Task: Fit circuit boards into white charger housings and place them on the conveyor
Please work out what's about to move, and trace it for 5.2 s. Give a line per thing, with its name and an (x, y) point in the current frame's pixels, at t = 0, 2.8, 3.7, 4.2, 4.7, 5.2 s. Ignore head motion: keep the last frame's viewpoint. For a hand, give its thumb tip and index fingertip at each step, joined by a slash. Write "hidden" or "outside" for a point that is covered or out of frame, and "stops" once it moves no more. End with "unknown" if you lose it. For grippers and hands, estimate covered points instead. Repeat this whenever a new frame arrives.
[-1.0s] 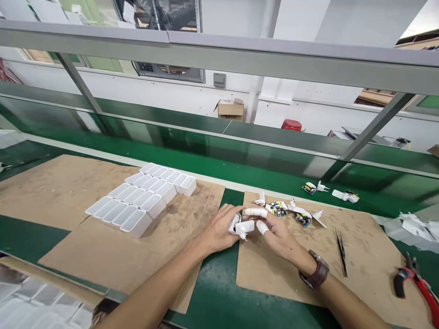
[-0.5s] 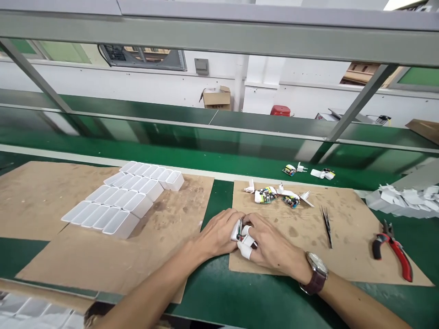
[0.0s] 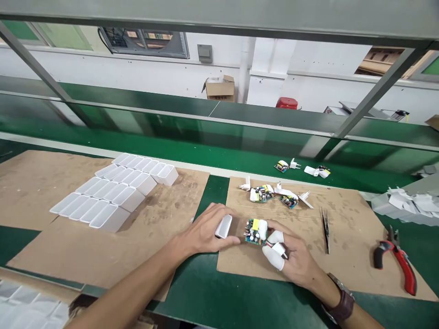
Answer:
white charger housing: (224, 227) (216, 218) stops
circuit board with white plug: (257, 231) hidden (231, 271) (233, 277) stops
red and black pliers: (394, 250) (321, 246) (281, 258) (285, 264) stops
right hand: (266, 248)/(267, 252) (318, 253)/(299, 240) (307, 272)/(284, 258) (308, 274)/(285, 262) (308, 271)/(281, 250) (305, 272)/(278, 253)

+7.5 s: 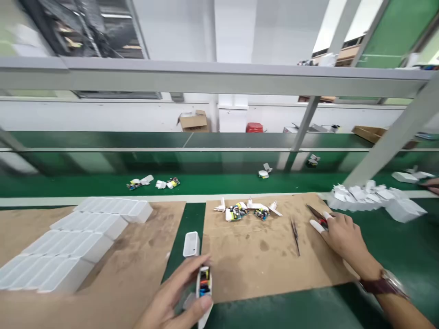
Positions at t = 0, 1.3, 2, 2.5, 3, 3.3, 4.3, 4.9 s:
circuit board with white plug: hidden (200, 242) (198, 243) (199, 241) (197, 240) (197, 239) (187, 238) (189, 240)
circuit board with white pad: (264, 173) (264, 173) (264, 173) (264, 173) (264, 173) (264, 173) (264, 173) (199, 179)
right hand: (320, 223)/(322, 219) (217, 252)/(203, 227) (217, 251)/(200, 221) (215, 250)/(200, 221) (215, 248)/(195, 221) (214, 249)/(195, 221) (209, 218)/(204, 201) (190, 186)/(186, 179)

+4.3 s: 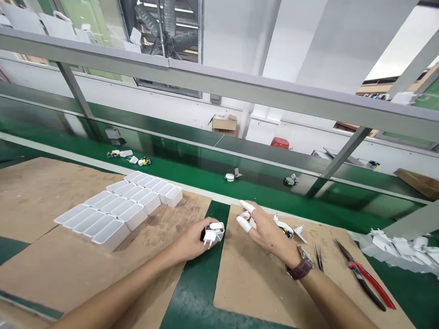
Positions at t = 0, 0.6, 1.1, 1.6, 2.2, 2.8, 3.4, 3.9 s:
circuit board with white pad: (231, 176) (218, 176) (260, 170) (272, 173) (291, 238) (283, 234) (276, 231) (276, 231)
circuit board with white pad: (290, 180) (290, 180) (250, 158) (269, 166) (293, 246) (290, 246) stops
right hand: (241, 219)/(238, 201) (217, 183)/(215, 175) (256, 172)/(259, 167) (268, 175)/(271, 171) (292, 247)/(293, 237) (253, 234)/(247, 223) (217, 240)/(206, 230) (216, 240)/(207, 229)

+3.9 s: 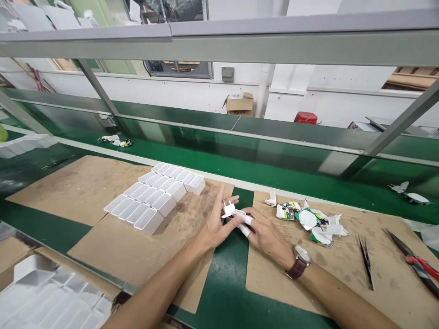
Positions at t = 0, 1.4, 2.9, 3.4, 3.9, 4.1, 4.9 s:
white charger housing: (237, 218) (243, 215) (210, 194) (217, 161) (211, 157) stops
circuit board with white plug: (234, 214) (242, 203) (206, 190) (217, 156) (211, 150) stops
white charger housing: (197, 185) (197, 185) (197, 185) (197, 185) (198, 180) (214, 184) (235, 205)
circuit board with white plug: (287, 211) (287, 211) (287, 211) (287, 211) (287, 211) (287, 211) (292, 202)
left hand: (240, 217)/(222, 185) (247, 225)/(242, 203) (230, 199)/(224, 187) (237, 167)/(233, 155) (202, 179)/(197, 179) (216, 187)/(211, 191) (239, 213)/(237, 210)
right hand: (242, 225)/(232, 215) (246, 218)/(240, 211) (249, 204)/(240, 206) (241, 206)/(235, 210) (238, 212)/(233, 214) (232, 217)/(229, 218) (285, 201)/(278, 194)

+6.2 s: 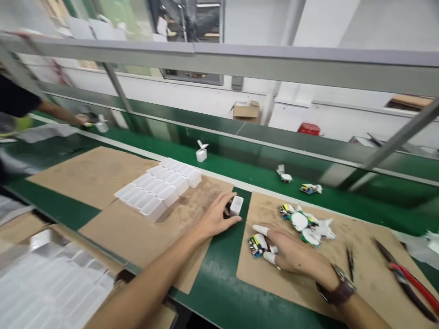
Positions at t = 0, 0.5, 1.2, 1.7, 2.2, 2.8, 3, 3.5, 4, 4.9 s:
circuit board with white plug: (258, 244) (257, 235) (249, 211) (249, 212) (249, 211) (241, 208) (235, 206) (232, 202) (231, 206) (237, 198)
left hand: (239, 217)/(239, 196) (241, 216)/(241, 194) (239, 217)/(244, 199) (240, 217)/(246, 201) (240, 216)/(246, 201) (240, 216)/(239, 192) (235, 209)/(234, 190) (236, 208)/(226, 180) (234, 205)/(227, 184) (244, 218)/(236, 191)
right hand: (270, 250)/(255, 230) (272, 243)/(255, 224) (257, 221)/(253, 197) (257, 221)/(252, 197) (259, 221)/(252, 197) (255, 217)/(246, 207) (248, 217)/(238, 208) (240, 215)/(232, 207) (239, 216)/(234, 207) (245, 204)/(240, 201)

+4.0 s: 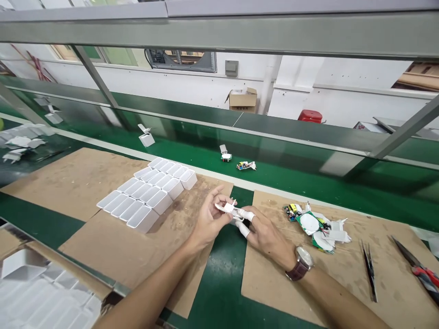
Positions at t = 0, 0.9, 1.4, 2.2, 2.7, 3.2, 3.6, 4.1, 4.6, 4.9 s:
white charger housing: (235, 216) (240, 209) (240, 209) (233, 166) (223, 158) stops
circuit board with white plug: (231, 210) (237, 201) (241, 196) (233, 158) (225, 150) stops
white charger housing: (189, 179) (189, 179) (189, 179) (189, 179) (191, 175) (232, 205) (234, 210) (235, 214) (238, 218) (239, 217)
circuit board with white plug: (293, 212) (293, 212) (293, 212) (293, 212) (293, 212) (293, 212) (299, 210) (271, 233) (266, 226) (257, 215)
left hand: (234, 213)/(225, 188) (246, 227)/(236, 196) (242, 221)/(240, 201) (241, 172)/(242, 161) (205, 173)/(199, 168) (236, 208)/(230, 212) (243, 215)/(236, 215) (244, 223)/(241, 212) (242, 230)/(243, 207) (242, 231)/(241, 201)
right hand: (241, 225)/(235, 215) (246, 210)/(240, 207) (244, 212)/(243, 209) (245, 212)/(242, 218) (246, 213)/(242, 218) (259, 222)/(256, 214) (328, 210)/(321, 204) (265, 226)/(274, 232) (279, 235)/(266, 214) (271, 227)/(262, 202)

